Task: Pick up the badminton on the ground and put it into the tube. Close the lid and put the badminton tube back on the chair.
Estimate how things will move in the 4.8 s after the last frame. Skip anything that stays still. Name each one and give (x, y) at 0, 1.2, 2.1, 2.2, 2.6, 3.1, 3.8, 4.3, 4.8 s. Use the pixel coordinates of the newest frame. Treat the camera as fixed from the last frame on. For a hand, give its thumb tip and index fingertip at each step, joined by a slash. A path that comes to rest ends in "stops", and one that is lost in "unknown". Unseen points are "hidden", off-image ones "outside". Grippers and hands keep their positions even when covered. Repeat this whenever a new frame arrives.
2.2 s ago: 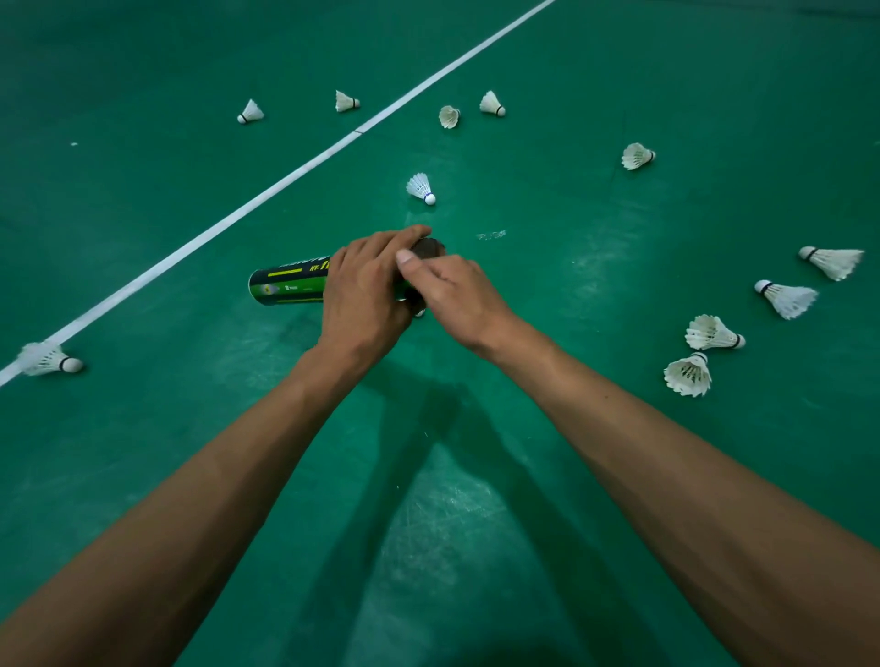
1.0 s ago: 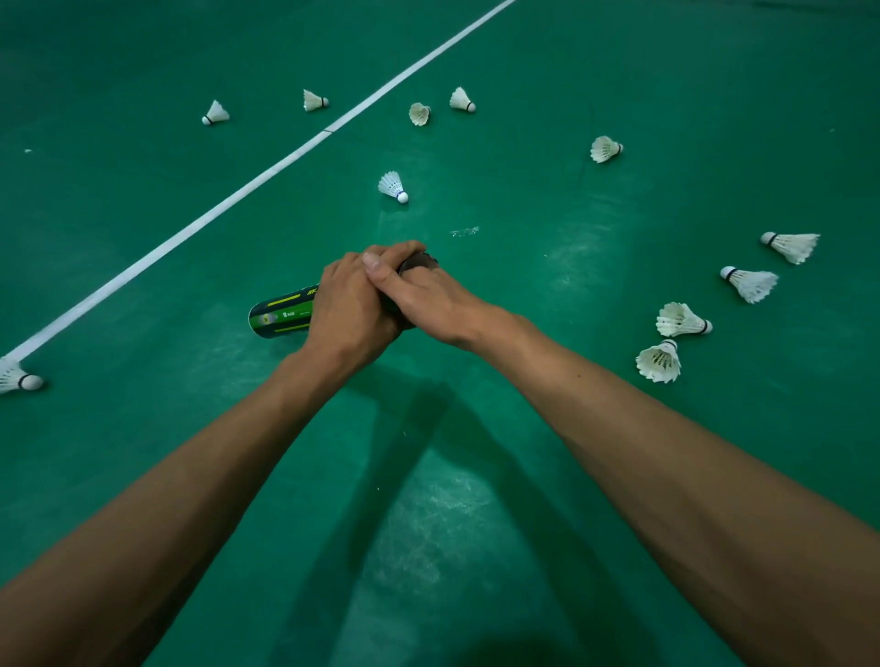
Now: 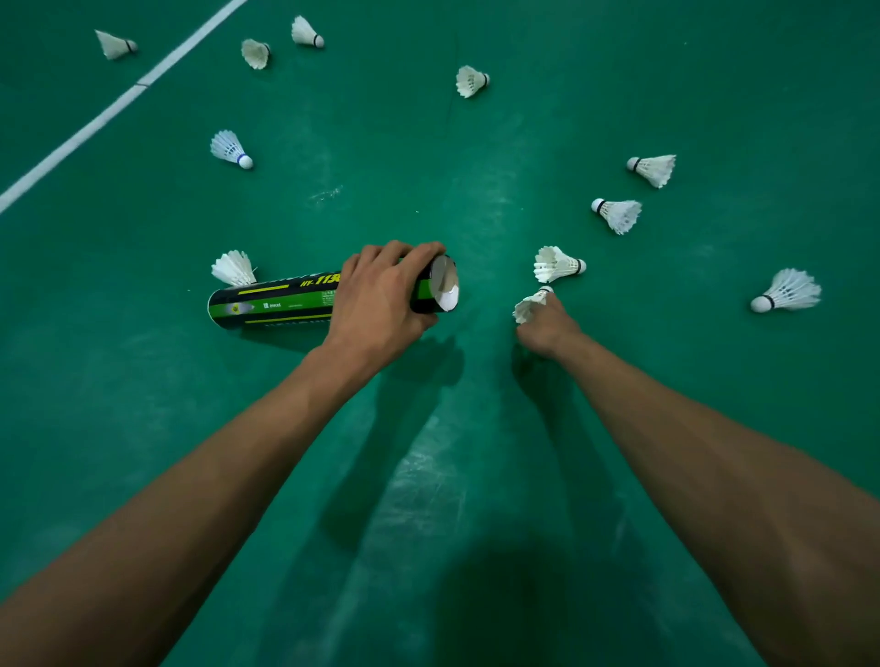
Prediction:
black and green Hangyu shuttlecock tube: (333, 296) (154, 321) (109, 328) (103, 334) (81, 346) (92, 344) (94, 354) (76, 285) (20, 244)
white feather shuttlecock: (532, 305) (220, 237) (199, 273) hidden hidden hidden (188, 272) outside outside
left hand: (430, 321)/(431, 250) (274, 284)/(222, 203) (238, 300)/(191, 210) (234, 307)/(183, 212) (230, 314)/(194, 226) (234, 314)/(201, 232) (220, 311)/(166, 230) (90, 163)/(3, 123) outside
right hand: (523, 332)/(526, 318) (249, 185)/(262, 242) (167, 198)/(198, 273) (182, 202)/(205, 279) (128, 262)/(168, 290) (137, 264)/(181, 296) (204, 228)/(213, 253) outside/(61, 155) outside

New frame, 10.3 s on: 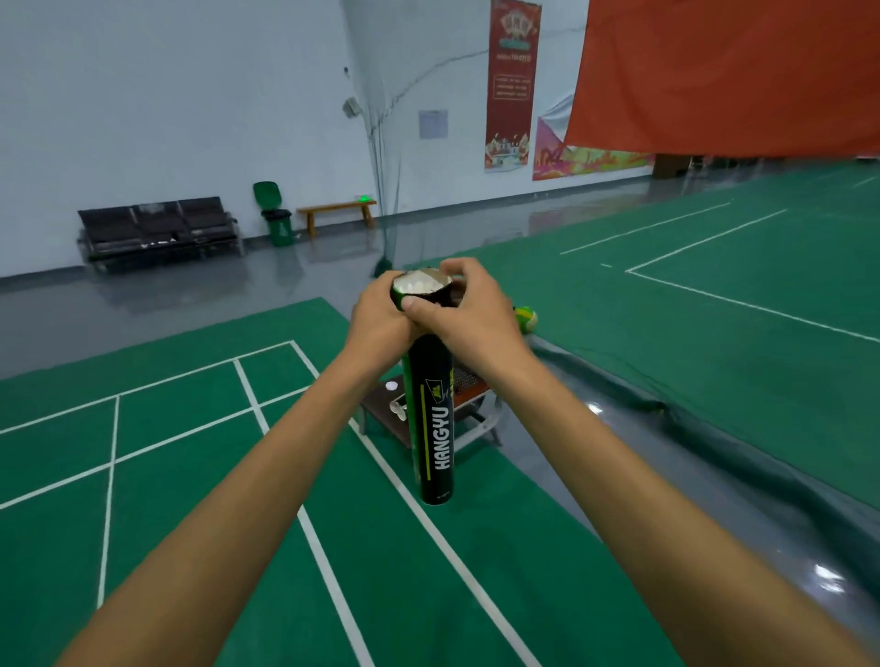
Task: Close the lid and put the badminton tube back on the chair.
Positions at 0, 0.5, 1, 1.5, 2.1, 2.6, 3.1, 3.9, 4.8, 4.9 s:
black and green Hangyu shuttlecock tube: (430, 396) (361, 335) (338, 284) (315, 288) (322, 315) (346, 343) (352, 378) (356, 381) (367, 369) (365, 367)
white feather shuttlecock: (419, 285) (348, 257) (329, 233) (315, 258) (343, 306) (360, 333) (371, 371) (378, 373) hidden hidden
left hand: (439, 313)/(426, 287) (360, 282)/(354, 260) (341, 248)/(332, 238) (319, 267)/(316, 262) (338, 308)/(338, 298) (362, 338)/(362, 331) (371, 375)/(370, 372) (379, 377)/(378, 375) (380, 366)/(386, 366) (380, 365)/(385, 366)
right hand: (400, 299)/(438, 263) (340, 259)/(359, 238) (318, 234)/(332, 222) (302, 258)/(314, 251) (332, 295)/(336, 294) (364, 332)/(365, 334) (382, 377)/(389, 374) (385, 380)/(392, 378) (382, 360)/(385, 363) (385, 359)/(386, 362)

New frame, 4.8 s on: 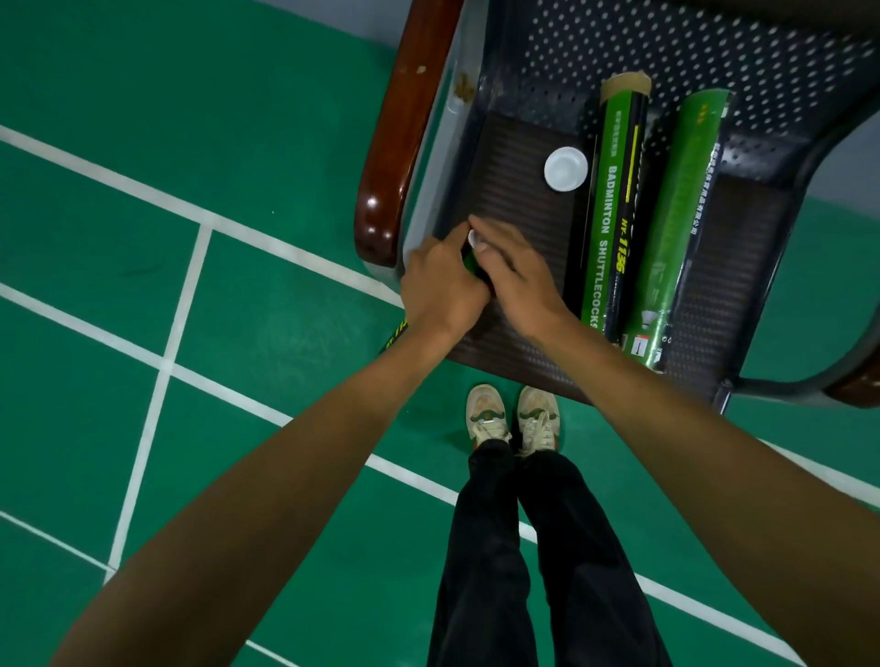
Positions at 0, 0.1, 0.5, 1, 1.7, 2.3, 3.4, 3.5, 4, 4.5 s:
black and green Hangyu shuttlecock tube: (429, 303) (423, 305) (449, 294) (443, 297) (463, 298) (472, 290) (749, 262) (757, 249) (724, 255) (720, 256)
white plastic tube lid: (477, 241) (483, 242) (497, 234) (514, 224) (523, 232) (527, 237) hidden hidden hidden hidden
left hand: (474, 267)/(476, 230) (486, 273)/(480, 235) (512, 270)/(479, 207) (532, 256)/(503, 205) (537, 263)/(511, 215) (534, 262)/(508, 233) (755, 152)/(738, 111) (753, 168)/(733, 140) (620, 166)/(609, 139) (582, 201)/(584, 160)
right hand: (477, 244)/(470, 223) (486, 233)/(471, 218) (510, 239)/(489, 242) (514, 242)/(503, 232) (517, 236)/(501, 246) (540, 225)/(505, 245) (727, 188)/(753, 212) (740, 181)/(777, 205) (717, 213)/(757, 229) (635, 214)/(715, 179)

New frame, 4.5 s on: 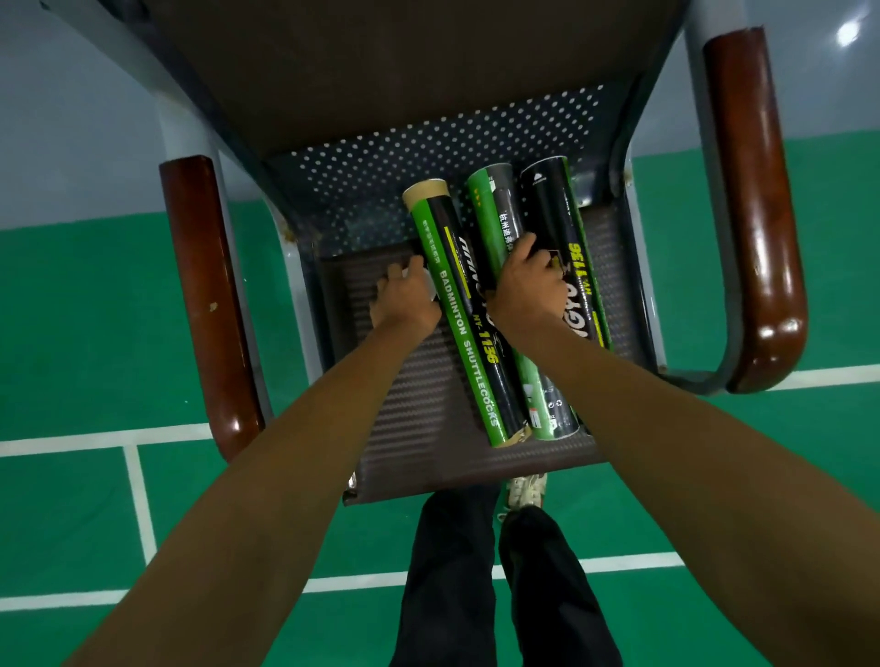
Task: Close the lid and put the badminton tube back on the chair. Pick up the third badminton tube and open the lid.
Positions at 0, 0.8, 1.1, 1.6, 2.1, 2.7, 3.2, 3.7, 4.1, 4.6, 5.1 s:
black and green shuttlecock tube with tan end: (467, 314) (472, 315) (468, 311) (460, 300) (408, 318) outside hidden hidden hidden hidden hidden
green and grey shuttlecock tube: (523, 303) (534, 335) (534, 335) (534, 335) (534, 335) (534, 335) hidden hidden hidden hidden hidden
left hand: (437, 306)/(421, 267) (475, 324)/(444, 310) (478, 323)/(445, 317) (480, 292)/(441, 296) (435, 314)/(392, 284) outside unknown
right hand: (487, 300)/(536, 241) (486, 353)/(509, 324) (482, 371)/(498, 322) (457, 382)/(498, 313) (442, 312)/(455, 310) unknown

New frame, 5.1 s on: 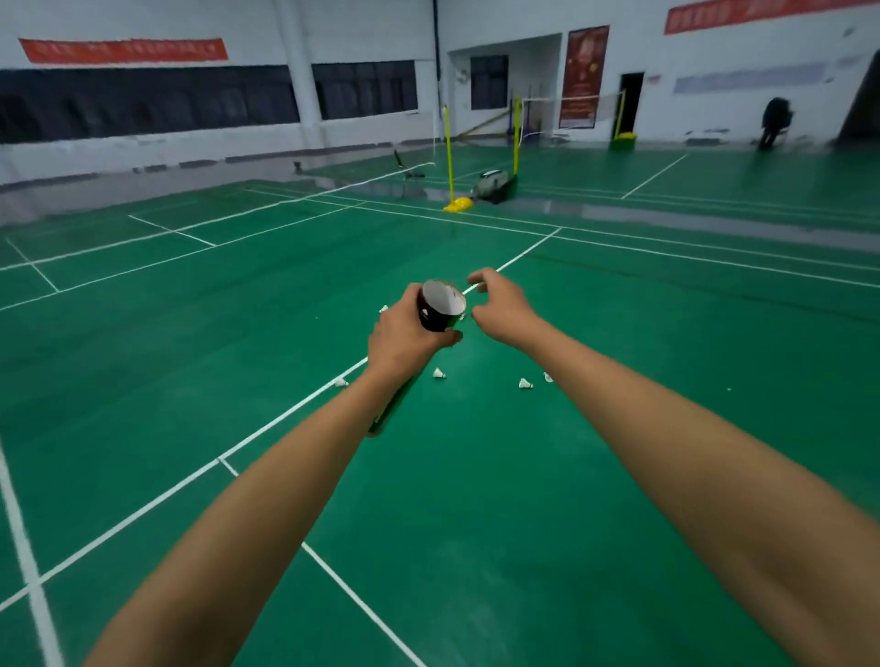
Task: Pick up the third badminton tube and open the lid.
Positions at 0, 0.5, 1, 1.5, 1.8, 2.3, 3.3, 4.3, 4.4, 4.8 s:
black and green shuttlecock tube with tan end: (410, 360) (376, 288) (349, 266) (317, 251) (304, 240) (308, 213) (313, 189) (369, 184) (374, 187) (383, 206)
left hand: (463, 336)/(436, 302) (410, 265)/(395, 252) (373, 245)/(360, 237) (336, 233)/(323, 228) (320, 222)/(309, 219) (324, 201)/(316, 197) (326, 180)/(323, 176) (378, 179)/(380, 176) (382, 182)/(385, 178) (384, 206)/(391, 204)
right hand: (483, 312)/(472, 282) (418, 255)/(430, 239) (375, 243)/(387, 233) (335, 230)/(341, 224) (322, 217)/(328, 211) (328, 194)/(333, 188) (330, 178)/(336, 172) (384, 178)/(392, 175) (389, 182)/(397, 179) (390, 205)/(398, 205)

